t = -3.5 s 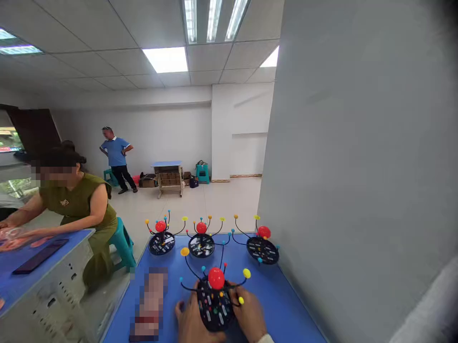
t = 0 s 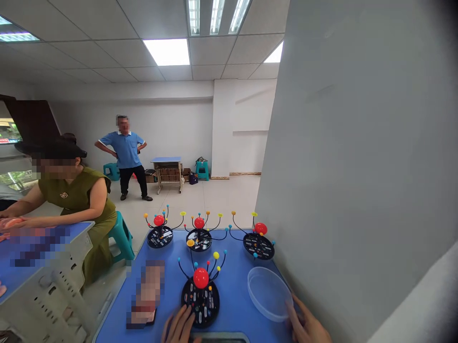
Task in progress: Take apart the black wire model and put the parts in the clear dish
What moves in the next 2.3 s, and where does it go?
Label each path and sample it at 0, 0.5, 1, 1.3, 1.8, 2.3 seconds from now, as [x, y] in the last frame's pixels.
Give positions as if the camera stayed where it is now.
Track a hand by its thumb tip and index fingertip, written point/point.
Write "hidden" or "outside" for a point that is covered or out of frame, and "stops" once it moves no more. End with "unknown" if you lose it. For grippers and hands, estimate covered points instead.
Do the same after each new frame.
black round model base with planet arms: [200, 302] [203, 313] [203, 317] [202, 320] [202, 324] [204, 331]
clear plastic dish: [270, 293] [268, 305] stops
red sun half shell: [201, 276] [201, 276] [199, 288] [201, 288] [200, 290] [197, 294]
right hand: [372, 300]/[368, 291] [311, 296]/[309, 279] [285, 283]/[283, 267] stops

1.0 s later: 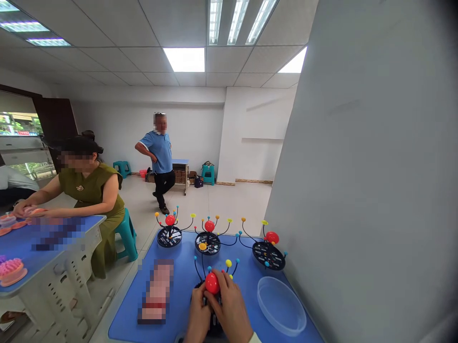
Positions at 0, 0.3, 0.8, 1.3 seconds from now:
black round model base with planet arms: [213, 311] [213, 314] [213, 317] [215, 325]

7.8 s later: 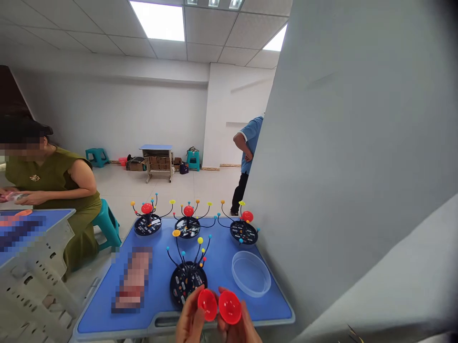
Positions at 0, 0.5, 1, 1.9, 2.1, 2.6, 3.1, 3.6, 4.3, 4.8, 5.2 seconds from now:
black round model base with planet arms: [188, 284] [188, 284] [188, 284] [172, 310] [170, 312] [168, 315] [167, 315] [188, 286] stops
clear plastic dish: [251, 273] [251, 273] [253, 288] [243, 283] stops
red sun half shell: [230, 308] [250, 277] [238, 280] stops
red sun half shell: [208, 305] [254, 284] [250, 278] stops
small orange planet ball: hidden hidden hidden [193, 293] [192, 296] [196, 298] [202, 296] [208, 309] hidden hidden [251, 279]
short black arm with hub ring: hidden hidden hidden hidden hidden hidden [192, 296] [196, 313] [198, 316] [206, 309] [223, 311]
short curved black rod: hidden hidden hidden hidden hidden hidden hidden [205, 313] [205, 321] [207, 318] [215, 318]
right hand: [322, 295]/[304, 291] [342, 265]/[335, 277] [344, 260]/[340, 255] [283, 269]/[281, 269] [282, 271]/[280, 269] [279, 273]/[280, 271] [279, 269]/[277, 271] [288, 293]/[282, 299] [299, 314]/[293, 333] [340, 277]/[330, 269] [307, 314]/[298, 313]

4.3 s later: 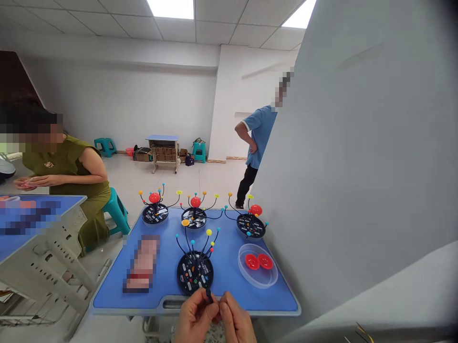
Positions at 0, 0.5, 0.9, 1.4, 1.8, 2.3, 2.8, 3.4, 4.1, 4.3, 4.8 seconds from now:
black round model base with planet arms: [195, 272] [195, 272] [195, 272] [195, 272] [195, 272] [195, 272] [195, 272] [195, 272] [195, 272] [195, 272] [184, 293]
short black arm with hub ring: [210, 296] [217, 290] [233, 293] [248, 290] [260, 260] [254, 277] [258, 258] [247, 272] hidden hidden hidden
short curved black rod: [217, 301] [218, 298] [226, 299] [234, 299] [240, 299] hidden hidden [265, 277] [262, 273] hidden hidden
left hand: [302, 299]/[300, 308] [303, 301]/[307, 302] [317, 305]/[321, 324] [327, 301]/[339, 316] [319, 302]/[328, 307] [327, 295]/[339, 315] [322, 300]/[331, 310] [326, 279]/[326, 278] [328, 279]/[335, 284] [295, 278]/[298, 281] [275, 263]/[281, 258]
right hand: [305, 301]/[300, 318] [347, 269]/[337, 260] [314, 302]/[304, 300] [330, 295]/[319, 299] [349, 272]/[340, 270] [336, 285]/[328, 276] [342, 262]/[335, 259] [354, 282]/[349, 270] [348, 273]/[343, 266] [321, 270]/[316, 266] [282, 259]/[282, 256]

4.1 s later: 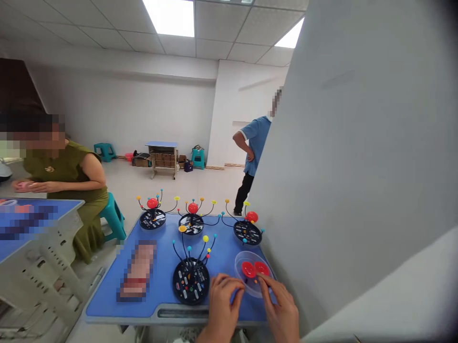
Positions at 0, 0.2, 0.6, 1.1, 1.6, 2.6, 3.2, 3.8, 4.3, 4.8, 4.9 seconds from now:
black round model base with planet arms: [191, 281] [191, 281] [177, 297] [180, 295] [196, 271] stops
blue planet ball on curved black rod: hidden hidden hidden [183, 277] [190, 291] hidden hidden [257, 271] stops
black arm with hub ring: hidden hidden hidden hidden [200, 309] [198, 288] [208, 319] [214, 309] [216, 316] [208, 285] [213, 285]
left hand: [322, 286]/[330, 290] [289, 284]/[292, 287] [270, 269]/[276, 264] [275, 267]/[279, 266] [285, 281]/[291, 297] [287, 296]/[284, 317] [293, 296]/[295, 299] [296, 317]/[296, 316] unknown
right hand: [342, 279]/[337, 272] [315, 275]/[310, 273] [277, 264]/[277, 262] [278, 260]/[276, 259] [287, 304]/[285, 296] unknown

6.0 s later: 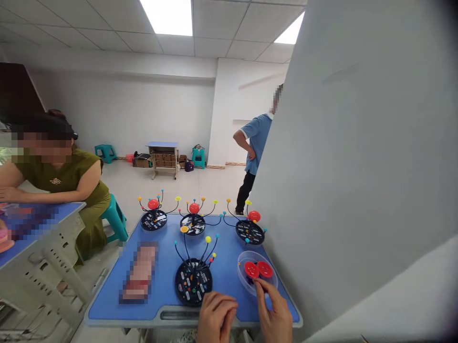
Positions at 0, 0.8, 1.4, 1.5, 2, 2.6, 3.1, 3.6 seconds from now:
black round model base with planet arms: [194, 282] [186, 288] [189, 290] [190, 289] [194, 277] stops
small red planet ball: [212, 260] [212, 260] [211, 262] [210, 258] [219, 280] [226, 295] [258, 269] hidden
long black arm with hub ring: hidden [200, 273] [202, 268] [202, 268] [209, 294] [204, 298] [203, 293] [212, 303]
curved black rod: hidden [208, 271] [216, 267] [216, 264] [220, 288] [218, 297] [217, 297] [229, 306]
left hand: [314, 303]/[324, 310] [276, 269]/[280, 263] [277, 269]/[281, 266] [277, 269]/[281, 265] [285, 281]/[291, 282] [293, 294]/[295, 299] [285, 298]/[294, 306] [304, 314]/[310, 313]
right hand: [340, 283]/[336, 278] [285, 266]/[287, 266] [287, 258]/[287, 259] [289, 259]/[288, 260] [301, 289]/[295, 278] [314, 296]/[306, 294] [349, 274]/[349, 272] [314, 312]/[305, 305]

